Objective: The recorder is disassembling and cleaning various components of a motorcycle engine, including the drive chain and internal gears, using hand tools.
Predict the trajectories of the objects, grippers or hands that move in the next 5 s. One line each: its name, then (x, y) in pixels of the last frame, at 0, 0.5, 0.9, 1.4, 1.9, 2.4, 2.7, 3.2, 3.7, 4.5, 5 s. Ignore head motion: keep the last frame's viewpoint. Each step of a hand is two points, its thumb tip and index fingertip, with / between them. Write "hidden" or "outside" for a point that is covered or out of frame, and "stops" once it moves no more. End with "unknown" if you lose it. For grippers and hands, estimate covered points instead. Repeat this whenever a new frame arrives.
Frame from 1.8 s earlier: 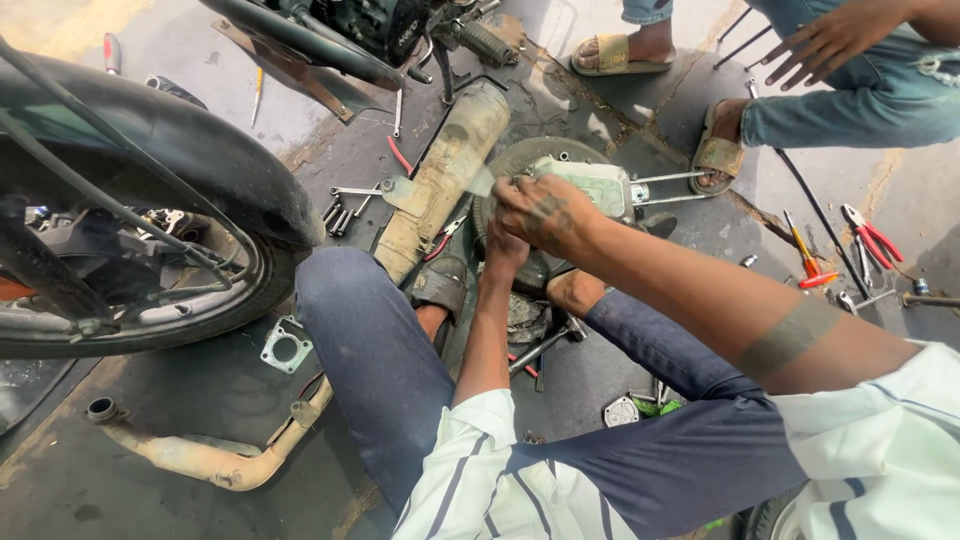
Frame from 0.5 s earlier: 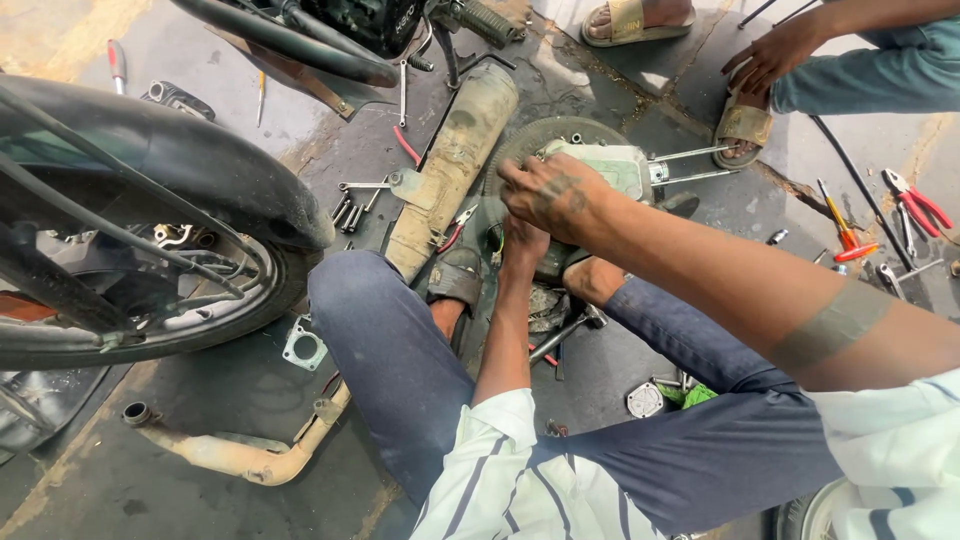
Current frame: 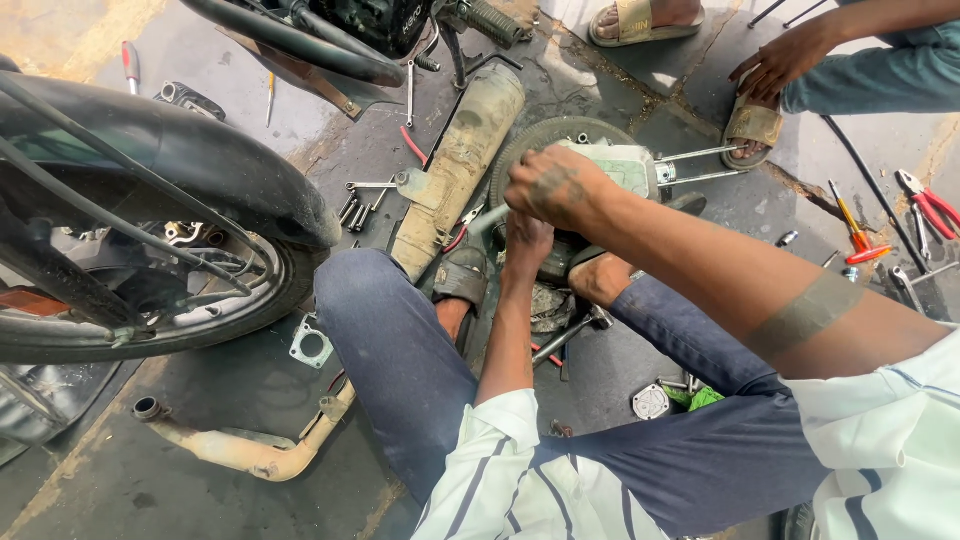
steel T-handle socket wrench: (513, 204) (522, 194) (502, 189) (510, 204) (515, 216) (514, 198) (515, 199) (504, 188) (520, 179) (538, 165) (555, 107)
left hand: (552, 202)/(544, 194) (551, 194)/(542, 181) (544, 201)/(538, 197) (547, 203)/(532, 183) (546, 205)/(533, 178) (506, 218)/(493, 202) (454, 192)/(459, 185) (465, 149)/(476, 136) (485, 138)/(507, 116) (487, 84)/(541, 79) (561, 138)/(564, 124)
right hand: (534, 200)/(543, 190) (499, 175)/(548, 204) (522, 205)/(541, 203) (501, 215)/(535, 211) (533, 199)/(541, 183) (515, 212)/(524, 179) (507, 210)/(533, 180) (512, 195)/(531, 183) (545, 207)/(522, 202) (551, 183)/(546, 175) (563, 120)/(560, 118)

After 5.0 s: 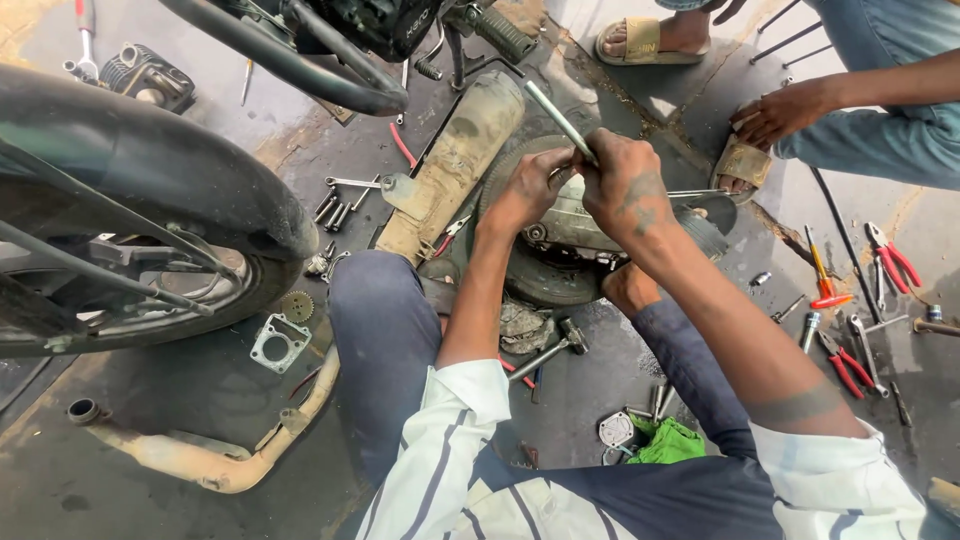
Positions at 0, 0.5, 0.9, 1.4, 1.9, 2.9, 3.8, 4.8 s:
steel T-handle socket wrench: (578, 143) (563, 145) (564, 147) (584, 134) (558, 122) (580, 126) (580, 152) (579, 151)
left hand: (577, 172)/(582, 157) (552, 172)/(566, 167) (552, 175)/(558, 163) (576, 166)/(574, 155) (568, 170)/(575, 163) (573, 174)/(580, 162) stops
right hand: (588, 163)/(585, 161) (574, 160)/(576, 157) (579, 150)/(587, 145) (587, 158)/(587, 125) (587, 155)/(593, 150) (600, 168)/(601, 172) (596, 144)/(599, 137) (621, 153)/(603, 146)

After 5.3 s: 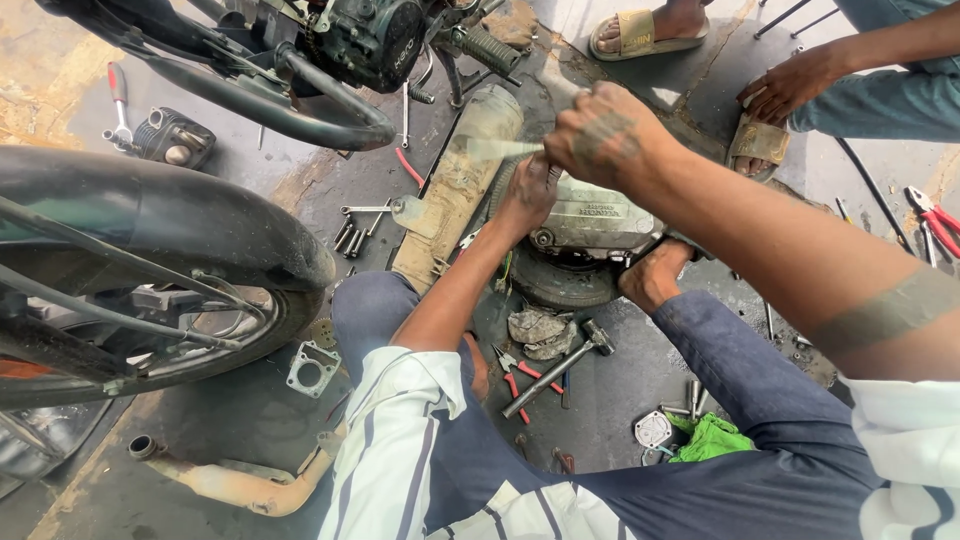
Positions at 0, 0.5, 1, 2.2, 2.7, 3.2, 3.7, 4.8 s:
steel T-handle socket wrench: (545, 150) (557, 149) (553, 158) (518, 143) (547, 117) (562, 162) (548, 157) (543, 145)
left hand: (558, 169)/(564, 157) (554, 168)/(557, 162) (558, 171)/(559, 160) (523, 120)/(498, 114) (551, 110)/(536, 104) (543, 135)/(532, 102) (600, 193)/(530, 148) (530, 218)/(543, 158)
right hand: (563, 180)/(593, 144) (566, 148)/(574, 139) (550, 135)/(570, 114) (539, 165)/(519, 149) (553, 165)/(537, 147) (576, 184)/(523, 141) (567, 177)/(520, 134) (541, 154)/(544, 113)

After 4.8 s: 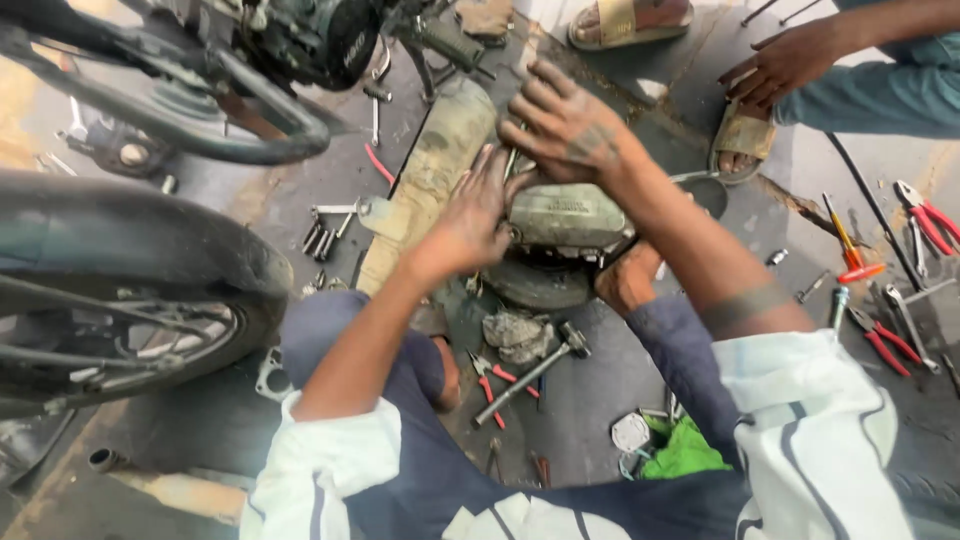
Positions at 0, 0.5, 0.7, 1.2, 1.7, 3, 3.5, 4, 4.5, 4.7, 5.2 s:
steel T-handle socket wrench: (511, 158) (558, 163) (606, 121) (635, 171) (623, 169) (606, 163) (605, 164) (864, 368) (619, 370) stops
engine crankcase with long studs: (570, 222) (570, 222) (570, 222) (570, 222) (570, 222) (570, 222) (570, 222) (618, 199) (552, 204) (560, 203) (534, 235)
left hand: (501, 232)/(513, 170) (551, 168)/(569, 158) (590, 154)/(608, 135) (602, 169)/(620, 157) (600, 180)/(610, 175) (576, 108)/(565, 99) (597, 81)/(585, 69) (666, 170)/(657, 145) (694, 189)/(702, 175) (694, 229)/(709, 213) (561, 320)/(551, 325)
right hand: (510, 167)/(510, 126) (578, 159)/(556, 140) (609, 151)/(614, 126) (648, 166)/(639, 144) (609, 171)/(635, 168) (634, 188)/(612, 189) (620, 185)/(616, 174) (843, 358)/(832, 360) (729, 477)/(732, 472) (895, 396)/(909, 394) (618, 216)/(614, 224)

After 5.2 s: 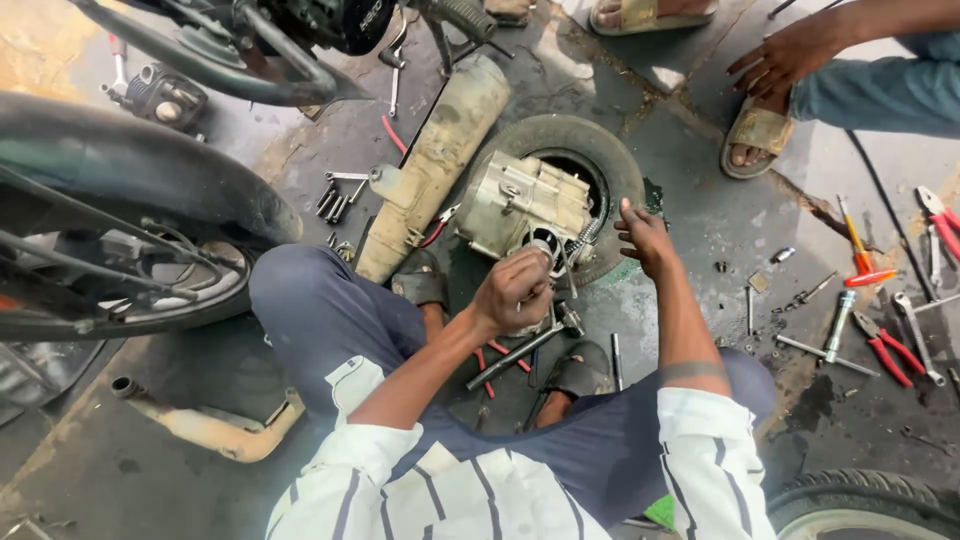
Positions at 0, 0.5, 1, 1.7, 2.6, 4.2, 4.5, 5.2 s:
engine crankcase with long studs: (525, 207) (529, 221) (521, 230) (505, 238) (584, 197) (603, 218) stops
green cloth: (660, 511) (660, 511) (660, 511) (660, 511) (660, 511) (660, 511) (660, 511) outside
left hand: (544, 292)/(532, 295) (449, 289)/(431, 267) (501, 312)/(460, 276) (426, 341)/(413, 316) (458, 228)/(467, 201) unknown
right hand: (626, 203)/(624, 214) (571, 194)/(576, 195) (558, 198)/(562, 204) (542, 196)/(533, 213) (647, 219)/(643, 222) unknown

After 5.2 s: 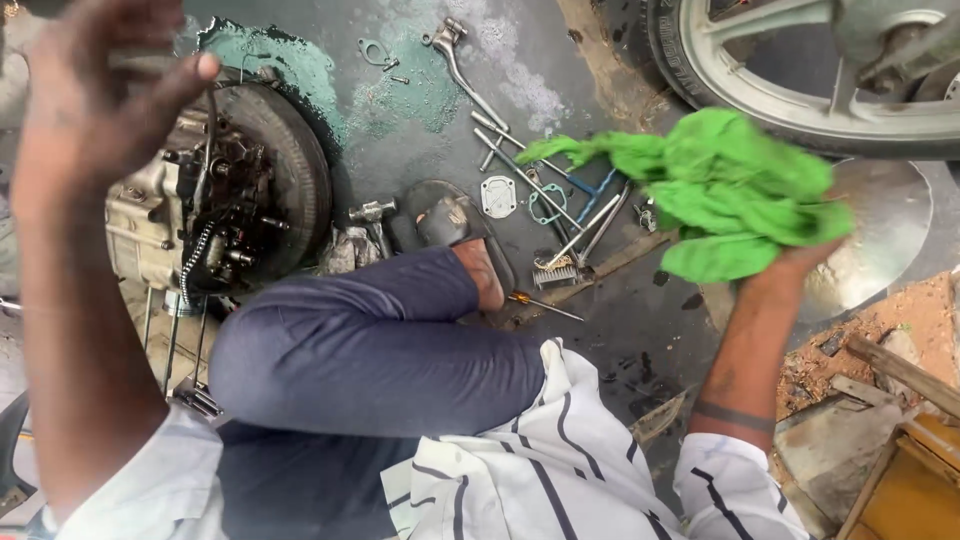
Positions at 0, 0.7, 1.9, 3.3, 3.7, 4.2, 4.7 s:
green cloth: (730, 192) (487, 148) (147, 284) (100, 403) (93, 395) outside (158, 286)
dirty grey rag: (351, 249) hidden hidden (381, 256) (417, 303) (419, 317) (419, 317)
red-handled cutting pliers: (383, 307) (383, 307) (383, 307) (383, 307) (383, 307) (389, 278) hidden
left hand: (205, 67)/(162, 21) (417, 71)/(405, 73) (232, 258)/(155, 218) (31, 442)/(46, 416) (44, 406)/(50, 386) outside (266, 255)/(195, 237)
right hand: (841, 194)/(808, 161) (441, 126)/(422, 58) (210, 194)/(127, 159) (407, 262)/(383, 233) (451, 308)/(446, 306) (440, 254)/(440, 251) (274, 237)/(215, 231)

